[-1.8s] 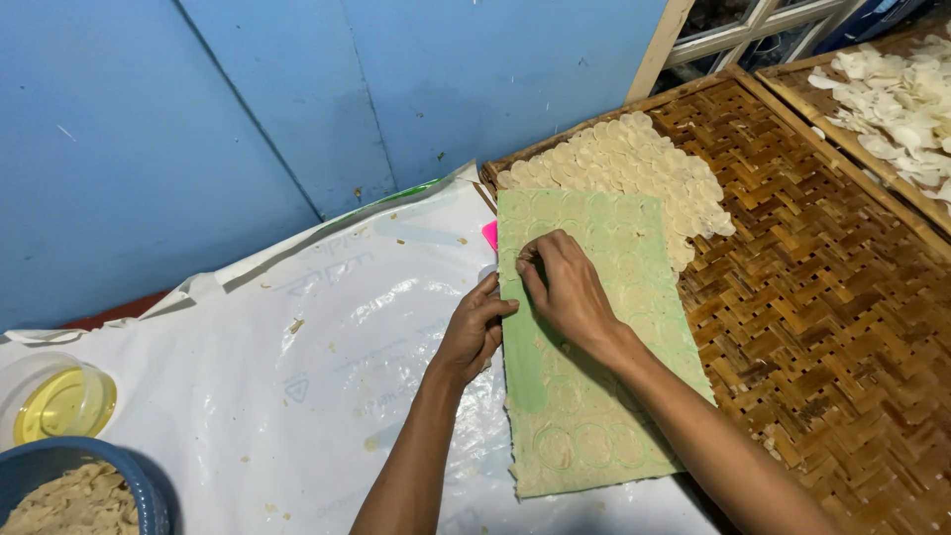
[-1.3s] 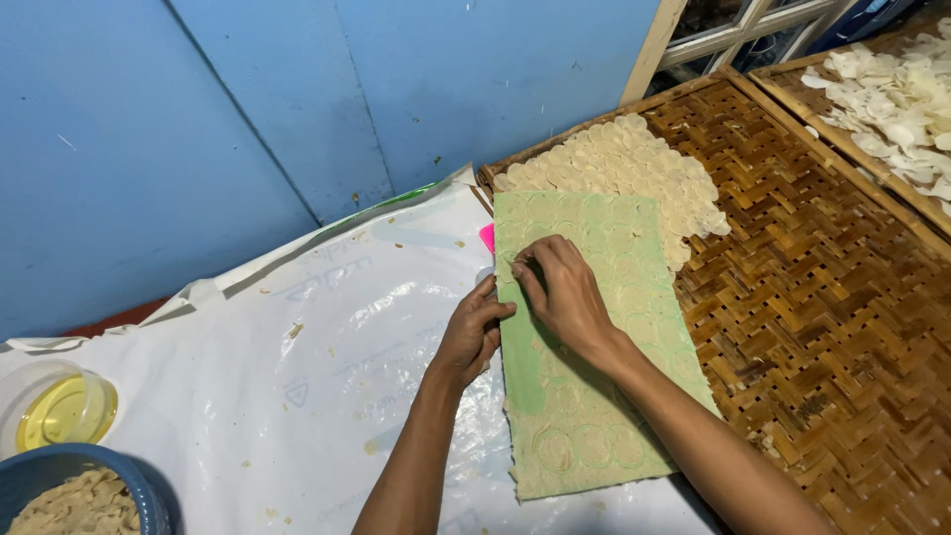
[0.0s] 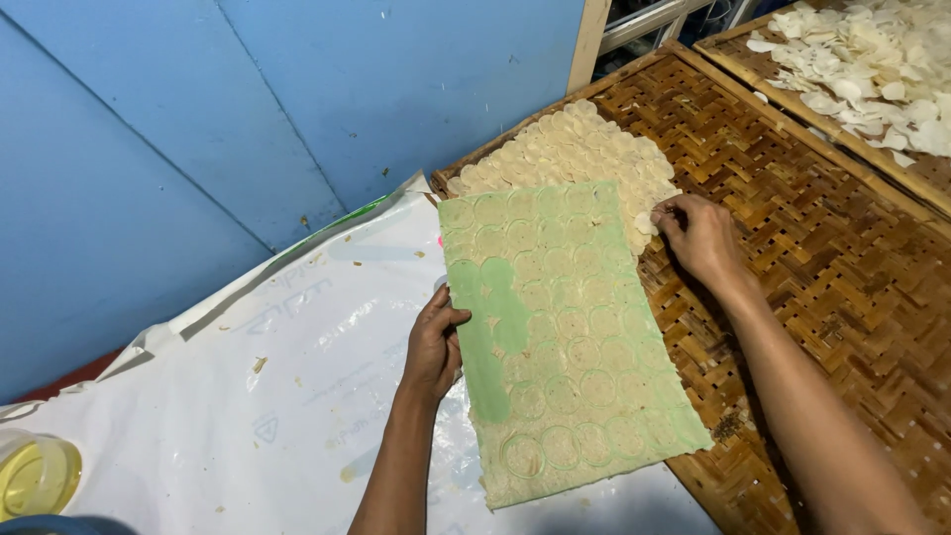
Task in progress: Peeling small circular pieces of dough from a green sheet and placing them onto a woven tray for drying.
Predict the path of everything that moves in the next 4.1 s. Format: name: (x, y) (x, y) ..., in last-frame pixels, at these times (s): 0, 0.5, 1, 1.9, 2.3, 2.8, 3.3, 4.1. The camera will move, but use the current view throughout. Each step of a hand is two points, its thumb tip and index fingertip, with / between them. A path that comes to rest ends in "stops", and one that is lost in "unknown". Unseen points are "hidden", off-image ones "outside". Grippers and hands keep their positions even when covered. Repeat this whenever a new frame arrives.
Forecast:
small round dough piece: (489, 239) (489, 239) (489, 239) (492, 237) (540, 236) (667, 244) (673, 211) hidden
right hand: (657, 219)/(661, 212) (657, 215)/(659, 205) (530, 253)/(523, 234) (502, 240)/(507, 222) (539, 237)/(532, 230) (673, 234)/(677, 225) (669, 208)/(677, 202) (513, 231)/(508, 201)

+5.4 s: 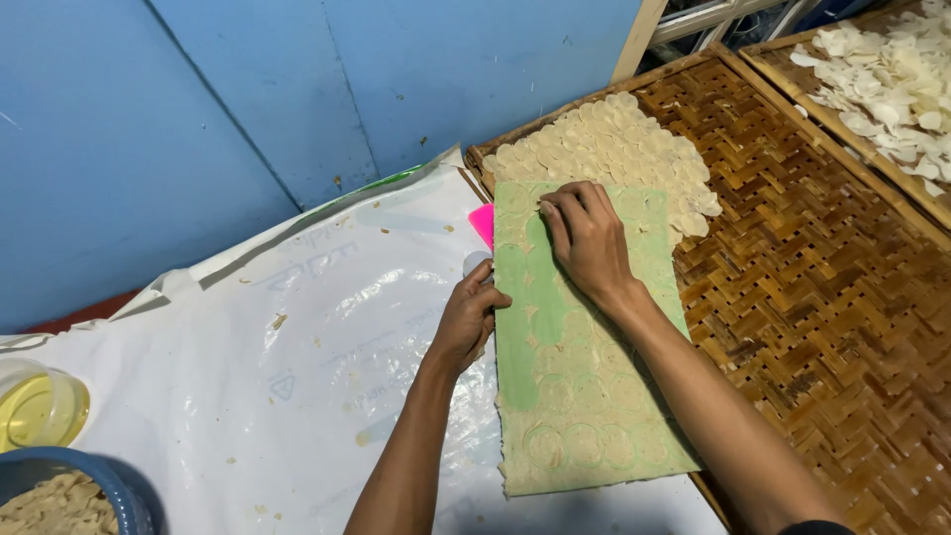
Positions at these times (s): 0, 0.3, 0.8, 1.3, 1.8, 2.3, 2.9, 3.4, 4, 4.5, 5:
small round dough piece: (541, 201) (543, 204) (552, 207) (601, 196) (725, 237) (712, 222) (713, 215) hidden hidden hidden hidden
small round dough piece: (510, 230) (510, 230) (510, 230) (510, 230) (510, 230) (510, 230) (510, 230) (510, 230) (521, 234) (519, 240) (678, 217)
right hand: (544, 208)/(547, 200) (546, 210)/(550, 201) (553, 210)/(559, 204) (622, 190)/(612, 185) (731, 231)/(740, 224) (709, 224)/(716, 218) (721, 209)/(734, 200) (557, 244)/(553, 228) (526, 238)/(534, 235) (528, 238)/(531, 234) (680, 219)/(683, 213)

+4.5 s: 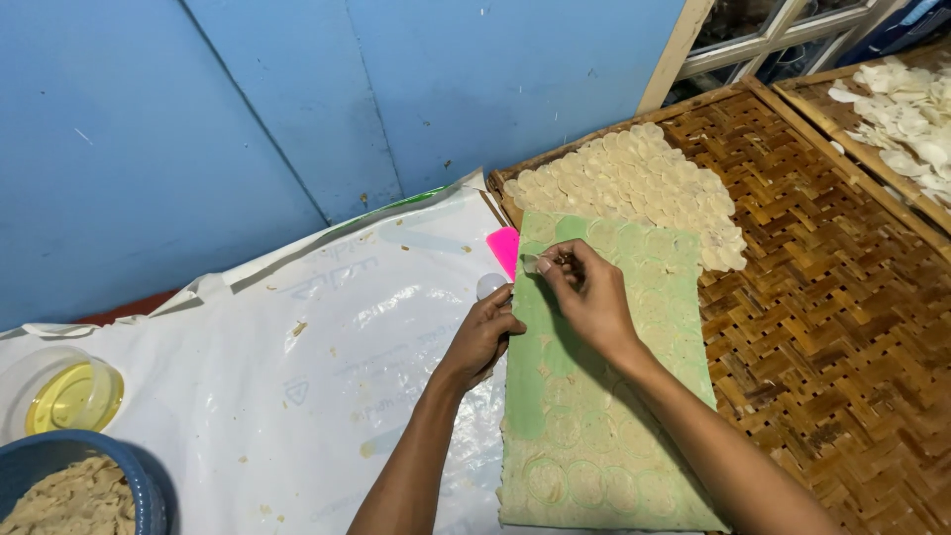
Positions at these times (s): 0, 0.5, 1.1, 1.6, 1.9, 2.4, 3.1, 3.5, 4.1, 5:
small round dough piece: (532, 265) (692, 250) (747, 256) (751, 256) (753, 257) (753, 257) (753, 257) (753, 257) hidden hidden
small round dough piece: (538, 224) (538, 224) (538, 224) (538, 224) (538, 224) (538, 224) (545, 234) (543, 236) (738, 259) (740, 240)
right hand: (543, 263)/(547, 259) (699, 251)/(703, 245) (762, 253)/(767, 253) (759, 253)/(766, 250) (752, 252)/(769, 245) (564, 260)/(568, 238) (548, 238)/(556, 233) (556, 239)/(561, 235) (743, 260)/(756, 252) (750, 239)/(760, 234)

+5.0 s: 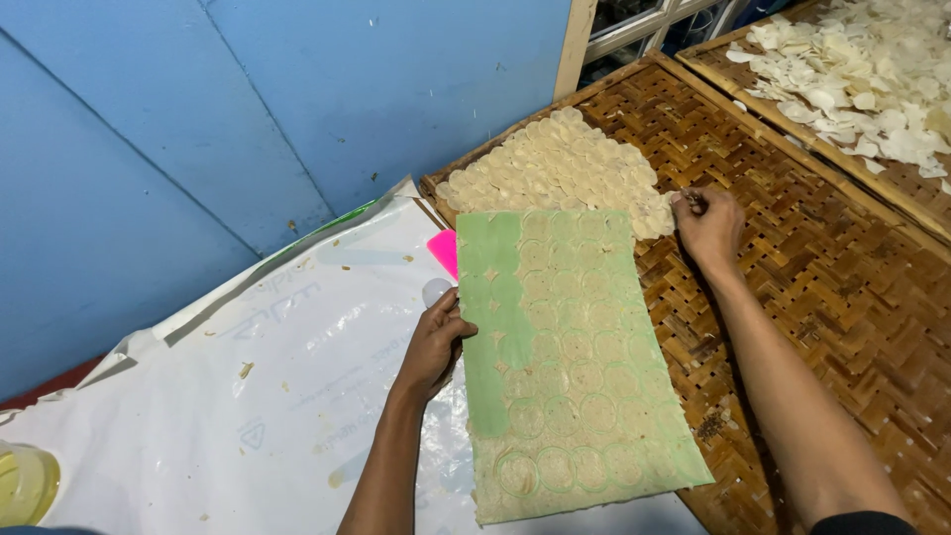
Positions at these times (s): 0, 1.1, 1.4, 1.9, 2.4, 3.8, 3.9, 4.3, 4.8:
green sheet with dough circles: (563, 358) (567, 359) (566, 360) (568, 362) (567, 358) (579, 329) (587, 322) (586, 325) (599, 345)
small round dough piece: (535, 254) (535, 254) (536, 260) (539, 264) (584, 230) (671, 180) hidden hidden hidden
left hand: (471, 329)/(484, 285) (471, 331)/(484, 288) (473, 331)/(486, 288) (474, 333)/(487, 287) (475, 332)/(487, 288) (488, 286)/(494, 259) (496, 276)/(499, 248) (495, 277)/(498, 255) (497, 264)/(508, 258)
right hand: (677, 200)/(686, 194) (550, 262)/(546, 245) (543, 266)/(541, 251) (548, 268)/(553, 254) (596, 231)/(594, 226) (670, 181)/(685, 157) (671, 177)/(688, 153) (665, 151)/(667, 135) (593, 203)/(588, 197)

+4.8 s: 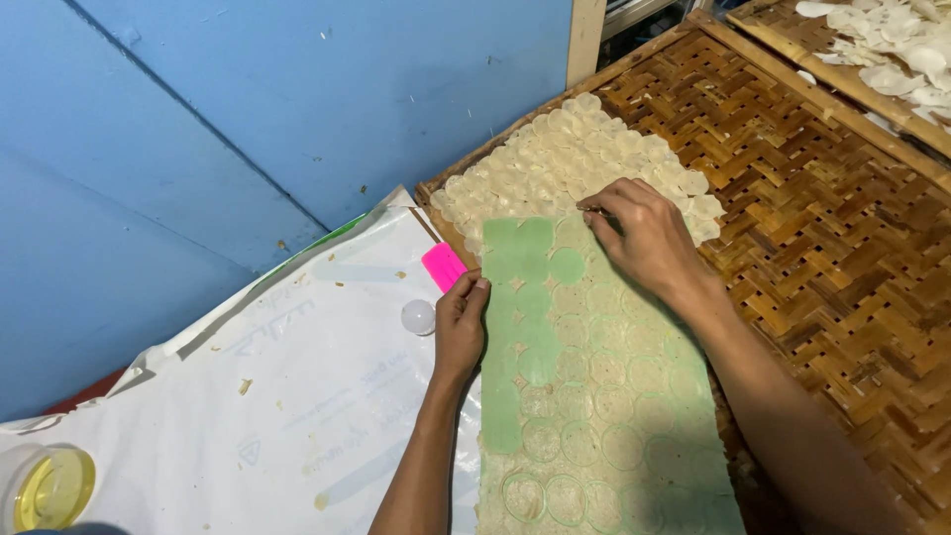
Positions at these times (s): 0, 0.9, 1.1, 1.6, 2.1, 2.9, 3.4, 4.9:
green sheet with dough circles: (594, 372) (595, 372) (595, 372) (595, 373) (595, 373) (598, 373) (599, 371) (597, 330)
small round dough piece: (571, 232) (568, 233) (568, 234) (569, 234) (571, 233) (576, 233) (586, 222) (600, 83)
right hand: (590, 216)/(586, 207) (576, 235)/(576, 226) (569, 251)/(574, 235) (578, 242)/(580, 235) (574, 244)/(582, 236) (572, 253)/(585, 233) (594, 228)/(593, 218) (601, 83)/(614, 78)

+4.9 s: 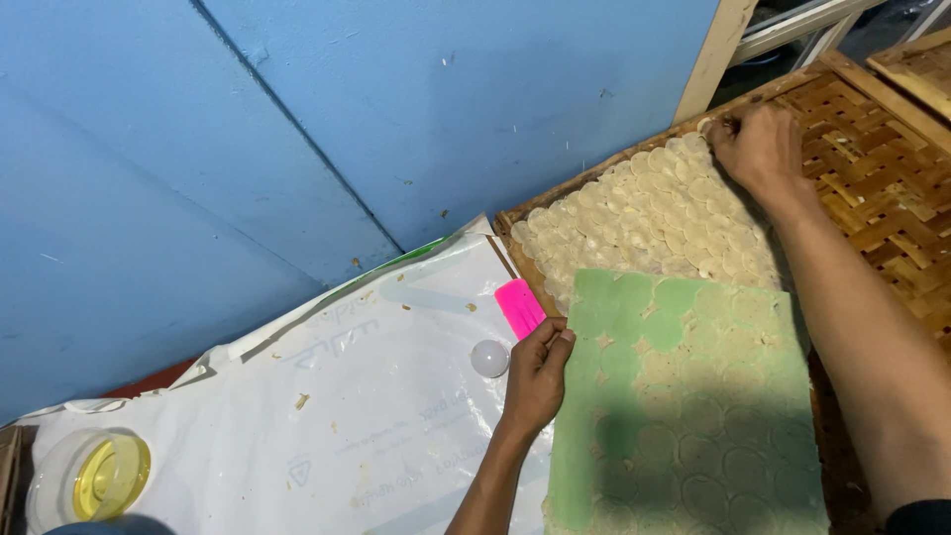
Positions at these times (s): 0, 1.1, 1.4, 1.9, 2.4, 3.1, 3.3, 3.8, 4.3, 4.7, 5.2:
green sheet with dough circles: (684, 415) (666, 442) (671, 444) (672, 445) (671, 445) (669, 447) (672, 444) (672, 446) stops
right hand: (713, 129)/(728, 125) (681, 304)/(692, 292) (687, 299)/(698, 290) (682, 306)/(696, 296) (686, 303)/(704, 297) (745, 285)/(747, 274) (710, 303)/(720, 289) (694, 310)/(723, 289) (694, 307)/(708, 300) (694, 310)/(715, 285) (689, 310)/(700, 301)

